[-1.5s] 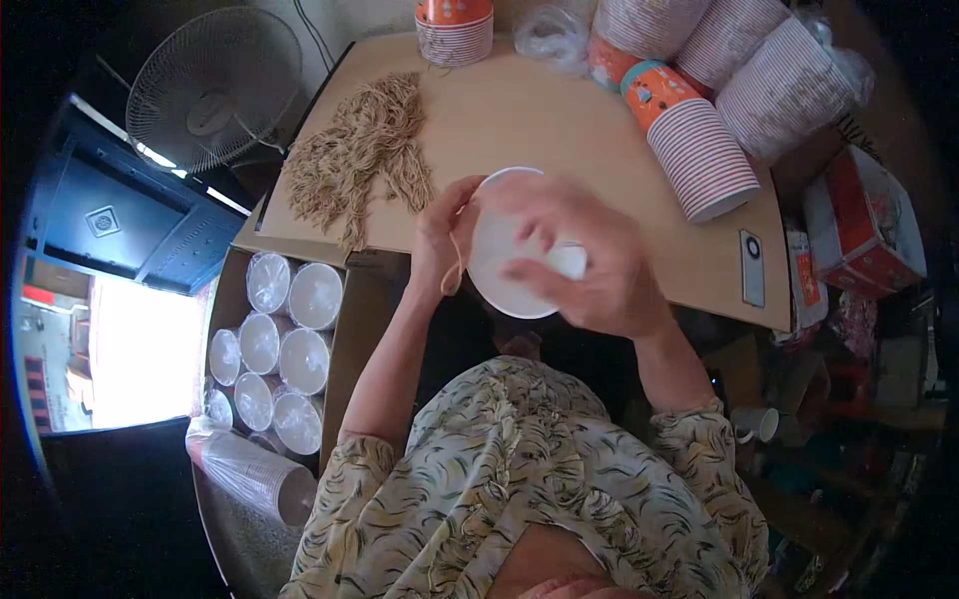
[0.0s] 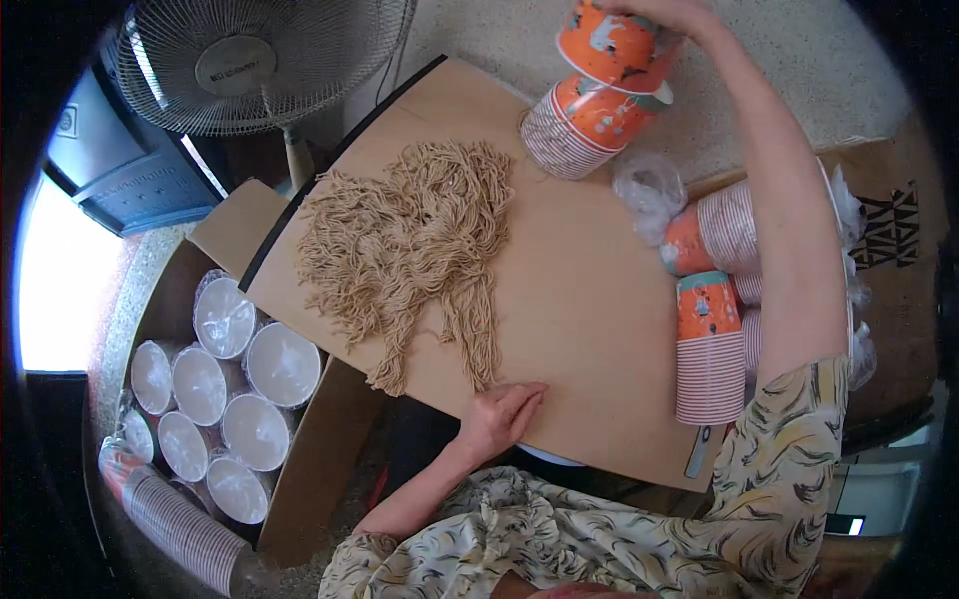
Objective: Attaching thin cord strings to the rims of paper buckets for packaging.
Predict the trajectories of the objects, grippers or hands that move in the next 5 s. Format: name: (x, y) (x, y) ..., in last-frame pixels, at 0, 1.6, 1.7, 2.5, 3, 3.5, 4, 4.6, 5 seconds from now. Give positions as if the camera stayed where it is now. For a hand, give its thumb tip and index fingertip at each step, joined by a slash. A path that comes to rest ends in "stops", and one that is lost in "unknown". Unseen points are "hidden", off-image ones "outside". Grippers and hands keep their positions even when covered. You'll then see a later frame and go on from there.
orange paper bucket: (619, 45) (684, 203) stops
orange paper bucket: hidden hidden hidden (703, 403) (680, 468) (629, 392) stops
thin tan cord string: hidden hidden hidden hidden hidden (492, 366) (564, 456) (580, 482) (588, 494)
left hand: (535, 401)/(539, 387) (682, 433)/(691, 426) (693, 432)/(703, 426) (712, 412)/(723, 402) (608, 419)/(614, 408) (494, 379)/(495, 372) (559, 460)/(557, 454) (583, 489)/(583, 473) (585, 496)/(588, 491)
right hand: (604, 8)/outside (722, 418)/(715, 412) (723, 413)/(715, 407) (714, 409)/(708, 397) (686, 501)/(687, 495) (621, 443)/(633, 436) (570, 464)/(567, 452) (586, 488)/(588, 483) (591, 503)/(587, 501)

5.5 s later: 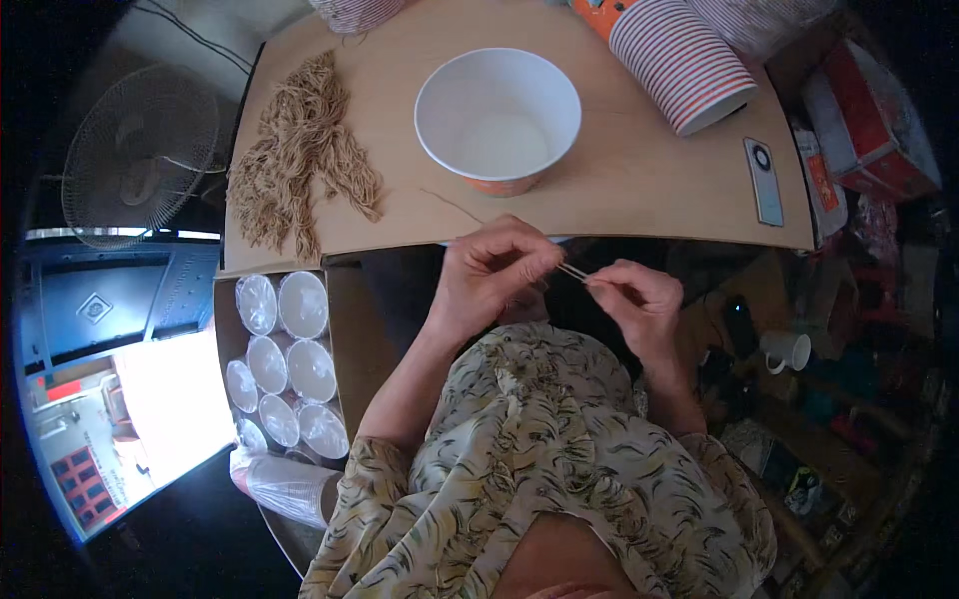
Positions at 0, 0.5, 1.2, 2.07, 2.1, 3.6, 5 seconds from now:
orange paper bucket: (498, 120) (503, 140) (486, 165) (476, 149) (476, 148) (488, 167) (488, 167)
thin tan cord string: (571, 271) (594, 213) (537, 186) (548, 208) (549, 207) (627, 195) (619, 177)
left hand: (546, 254)/(547, 248) (508, 181)/(505, 165) (491, 194)/(486, 176) (529, 210)/(523, 196) (530, 209)/(524, 194) (609, 188)/(610, 199) (591, 189)/(604, 163)
right hand: (595, 290)/(594, 283) (600, 232)/(604, 219) (543, 206)/(547, 193) (543, 206)/(544, 198) (543, 206)/(544, 198) (638, 197)/(627, 165) (618, 181)/(619, 170)

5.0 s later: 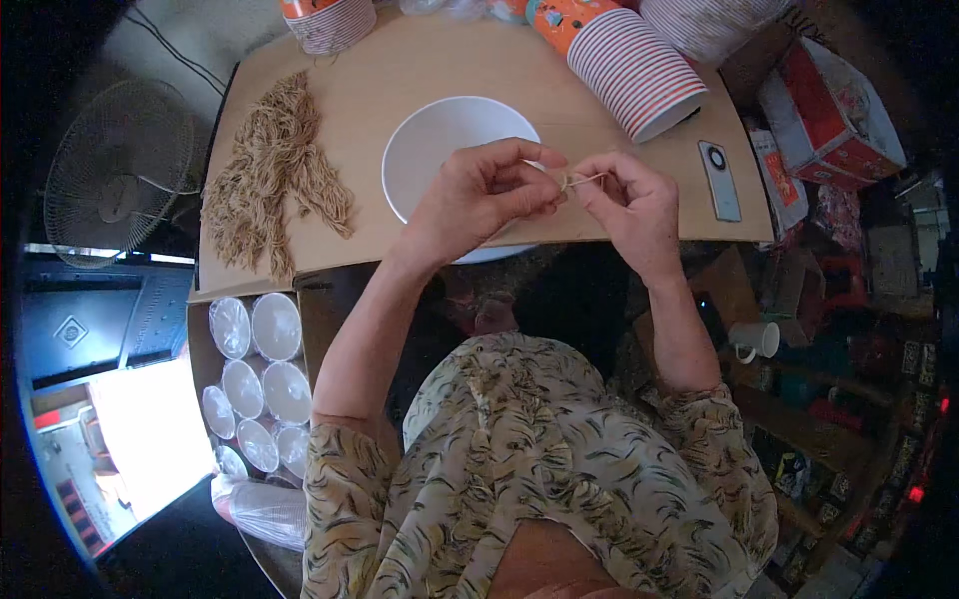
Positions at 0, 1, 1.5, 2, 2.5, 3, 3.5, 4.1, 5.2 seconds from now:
thin tan cord string: (578, 181) (568, 184) (566, 190) (564, 193) (570, 197) (566, 211) (563, 220) (561, 235) (564, 211)
left hand: (553, 193)/(564, 169) (550, 197)/(549, 190) (549, 193)/(551, 191) (550, 198)/(554, 193) (551, 206)/(553, 193) (549, 210)/(552, 203) (551, 219)/(550, 207) (549, 229)/(549, 220) (546, 217)/(555, 187)
right hand: (577, 186)/(578, 175) (572, 185)/(568, 193) (581, 182)/(567, 199) (575, 194)/(566, 190) (568, 202)/(563, 196) (570, 210)/(565, 206) (567, 217)/(567, 215) (566, 226)/(564, 224) (577, 198)/(567, 202)

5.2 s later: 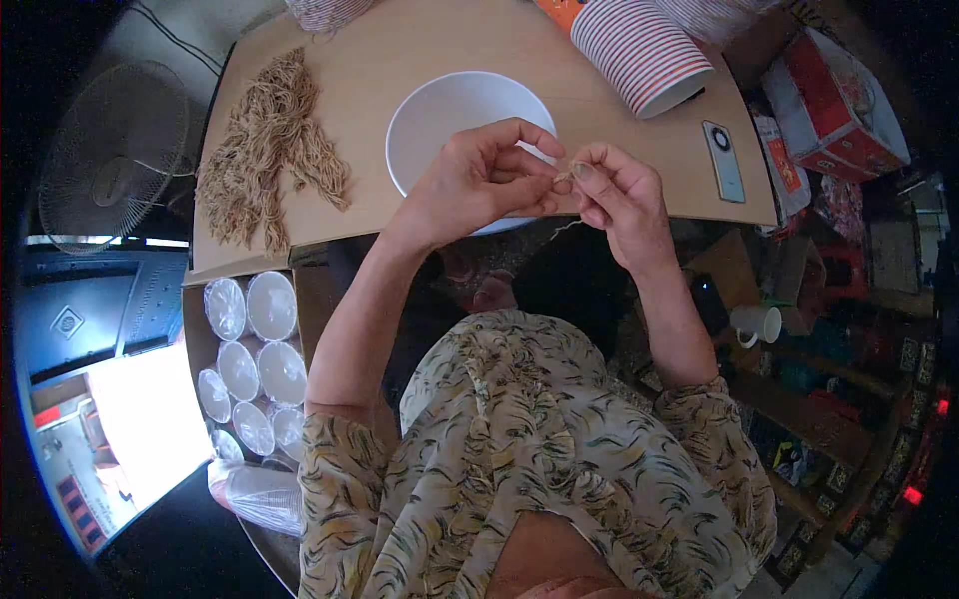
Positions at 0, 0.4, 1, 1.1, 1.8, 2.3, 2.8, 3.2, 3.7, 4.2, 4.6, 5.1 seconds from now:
orange paper bucket: (470, 142) (470, 142) (470, 142) (470, 142) (470, 142) (451, 107) (459, 107) stops
thin tan cord string: (568, 178) (577, 169) (596, 202) (592, 196) (606, 160) (574, 124) (568, 110) (517, 231) (501, 251) (526, 234) (512, 260) (566, 15)
left hand: (550, 184)/(559, 154) (545, 182)/(563, 149) (548, 205)/(547, 190) (534, 193)/(531, 181) (486, 181)/(483, 118) (519, 157)/(523, 129) (516, 222)/(516, 219) (500, 262)/(498, 253) (473, 263)/(471, 255) (473, 268)/(467, 264) (494, 276)/(490, 265) (408, 165)/(411, 140)
right hand: (582, 166)/(571, 170) (595, 160)/(585, 158) (626, 213)/(631, 215) (646, 217)/(651, 218) (699, 180)/(685, 178) (607, 156)/(589, 150) (603, 127)/(584, 123) (530, 206)/(527, 177) (500, 265)/(498, 233) (518, 263)/(516, 254) (518, 275)/(509, 248) (606, 9)/outside

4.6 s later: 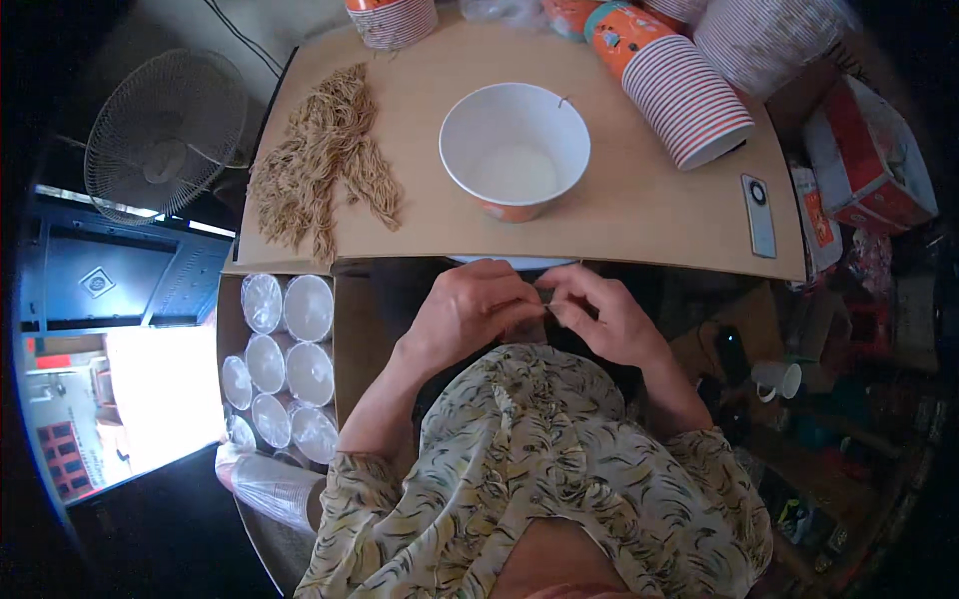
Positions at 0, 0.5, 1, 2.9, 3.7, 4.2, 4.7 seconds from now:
orange paper bucket: (514, 150) (514, 150) (470, 174) (460, 186) stops
thin tan cord string: (548, 299) (619, 72) (514, 184) (495, 141) (500, 142) stops
left hand: (531, 312)/(528, 301) (461, 198)/(466, 175) (450, 187)/(451, 176) (457, 201)/(453, 192) (472, 209)/(464, 197) (475, 212)/(467, 200) (478, 213)/(473, 202)
right hand: (553, 314)/(547, 287) (656, 69)/(654, 57) (517, 197)/(525, 188) (494, 208)/(500, 207) (498, 214)/(501, 214) (501, 206)/(504, 211) (502, 206)/(503, 217)

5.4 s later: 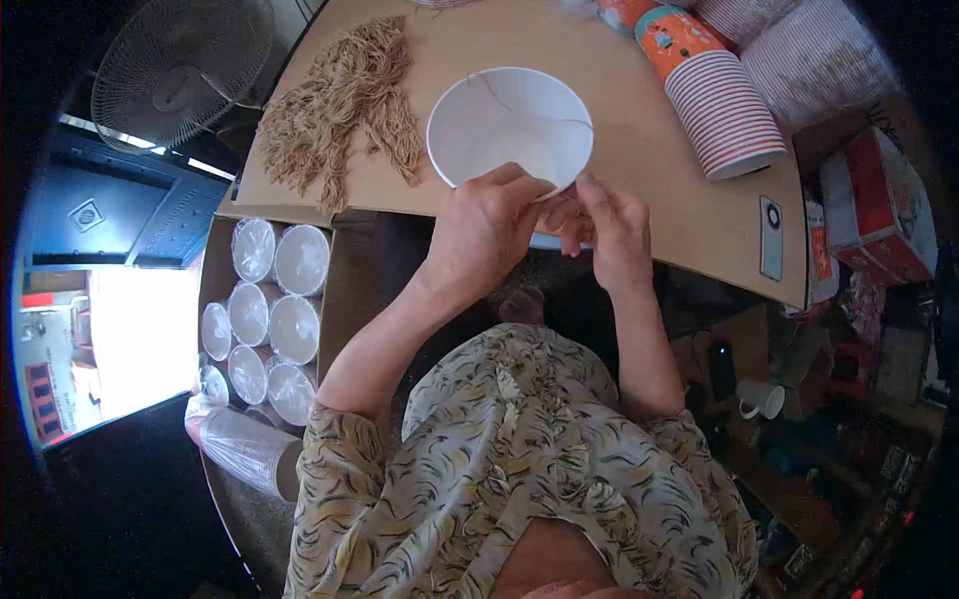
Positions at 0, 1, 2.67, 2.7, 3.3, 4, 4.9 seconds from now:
orange paper bucket: (509, 141) (541, 146) stops
thin tan cord string: (557, 121) (518, 171) (562, 154) (563, 154) (575, 150) (558, 133) (556, 140)
left hand: (539, 204)/(550, 186) (506, 149)/(513, 158) (542, 167)/(550, 186) (541, 166)/(549, 185) (558, 145)/(571, 158) (538, 140)/(564, 147) (541, 155)/(546, 151)
right hand: (582, 175)/(565, 203) (562, 211)/(541, 196) (582, 173)/(578, 169) (584, 175)/(579, 171) (599, 153)/(598, 139) (575, 124)/(571, 130) (572, 115)/(566, 121)

